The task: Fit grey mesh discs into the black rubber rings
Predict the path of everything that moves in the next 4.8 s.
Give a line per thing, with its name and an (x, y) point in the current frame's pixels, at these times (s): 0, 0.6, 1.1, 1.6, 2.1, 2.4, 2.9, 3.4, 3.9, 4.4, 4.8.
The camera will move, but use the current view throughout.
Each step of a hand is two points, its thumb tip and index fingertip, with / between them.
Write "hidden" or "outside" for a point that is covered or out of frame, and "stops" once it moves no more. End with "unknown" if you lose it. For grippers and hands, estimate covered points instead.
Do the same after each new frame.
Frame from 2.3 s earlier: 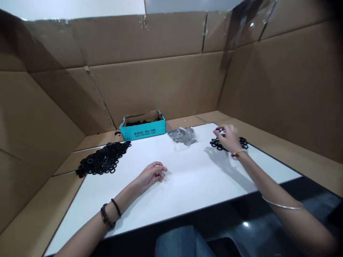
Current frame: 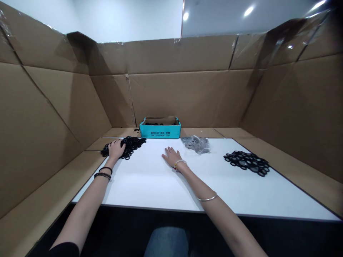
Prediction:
left hand: (124, 144)/(123, 140) (124, 144)/(123, 140) (124, 144)/(123, 140) (124, 144)/(123, 140) (124, 144)/(123, 140) (124, 142)/(124, 140) (121, 140)/(120, 137) (129, 145)/(123, 140) (120, 139)/(117, 136) (125, 142)/(124, 138) (124, 142)/(124, 138)

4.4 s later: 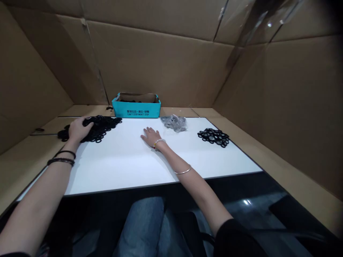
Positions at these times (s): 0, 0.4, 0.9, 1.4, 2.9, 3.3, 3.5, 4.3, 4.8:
left hand: (94, 123)/(91, 118) (91, 123)/(91, 118) (91, 123)/(92, 119) (91, 123)/(92, 119) (97, 119)/(99, 118) (132, 137)/(137, 133) (133, 139)/(140, 135) stops

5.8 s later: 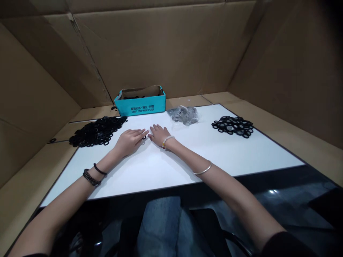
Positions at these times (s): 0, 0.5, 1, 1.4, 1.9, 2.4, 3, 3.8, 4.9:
black rubber ring: (144, 137) (152, 151) (152, 150) (152, 150) (152, 149) (153, 150) (154, 144) stops
left hand: (143, 139)/(150, 132) (147, 148)/(155, 145) (149, 148)/(156, 144) (149, 149)/(157, 142) (149, 150)/(158, 142) (149, 150)/(158, 143) (156, 144)/(159, 149) (156, 146)/(156, 146) (155, 144)/(154, 145)
right hand: (150, 134)/(151, 128) (159, 136)/(156, 140) (159, 141)/(156, 146) (159, 140)/(157, 147) (159, 140)/(157, 147) (159, 141)/(158, 147) (187, 119)/(187, 122) (182, 115)/(182, 117) (153, 143)/(157, 144)

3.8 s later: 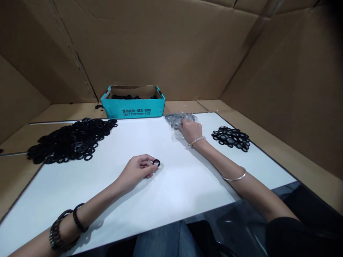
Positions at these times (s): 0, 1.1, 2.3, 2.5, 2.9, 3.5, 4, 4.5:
right hand: (183, 125)/(183, 125) (156, 163)/(159, 163) (158, 165)/(160, 168) (157, 165)/(162, 167) (158, 161)/(164, 166) (159, 166)/(160, 172) (160, 167)/(165, 171) (159, 163)/(163, 168)

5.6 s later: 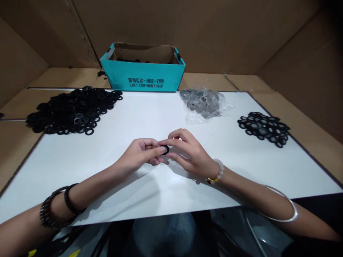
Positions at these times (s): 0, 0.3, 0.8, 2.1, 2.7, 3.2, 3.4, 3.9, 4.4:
black rubber ring: hidden hidden hidden hidden (157, 128) (159, 134) (158, 134) (166, 140) (166, 143)
grey mesh disc: hidden hidden hidden hidden hidden hidden (203, 108) (167, 145) (166, 142)
left hand: (167, 149)/(164, 152) (166, 151)/(159, 139) (167, 151)/(153, 140) (99, 103)/(100, 100) (156, 130)/(157, 133) (158, 134)/(160, 138) (157, 134)/(160, 137) (165, 141)/(161, 142) (167, 144)/(163, 143)

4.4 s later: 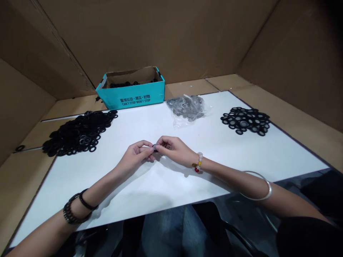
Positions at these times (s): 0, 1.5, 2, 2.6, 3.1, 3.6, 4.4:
left hand: (155, 149)/(153, 149) (157, 151)/(155, 152) (157, 153)/(156, 156) (157, 152)/(155, 154) (155, 152)/(153, 153) (158, 155)/(159, 156) (156, 154)/(157, 155)
right hand: (155, 148)/(157, 151) (154, 154)/(162, 157) (157, 152)/(162, 156) (155, 152)/(161, 156) (155, 155)/(164, 163) (155, 157)/(151, 151) (157, 157)/(152, 150)

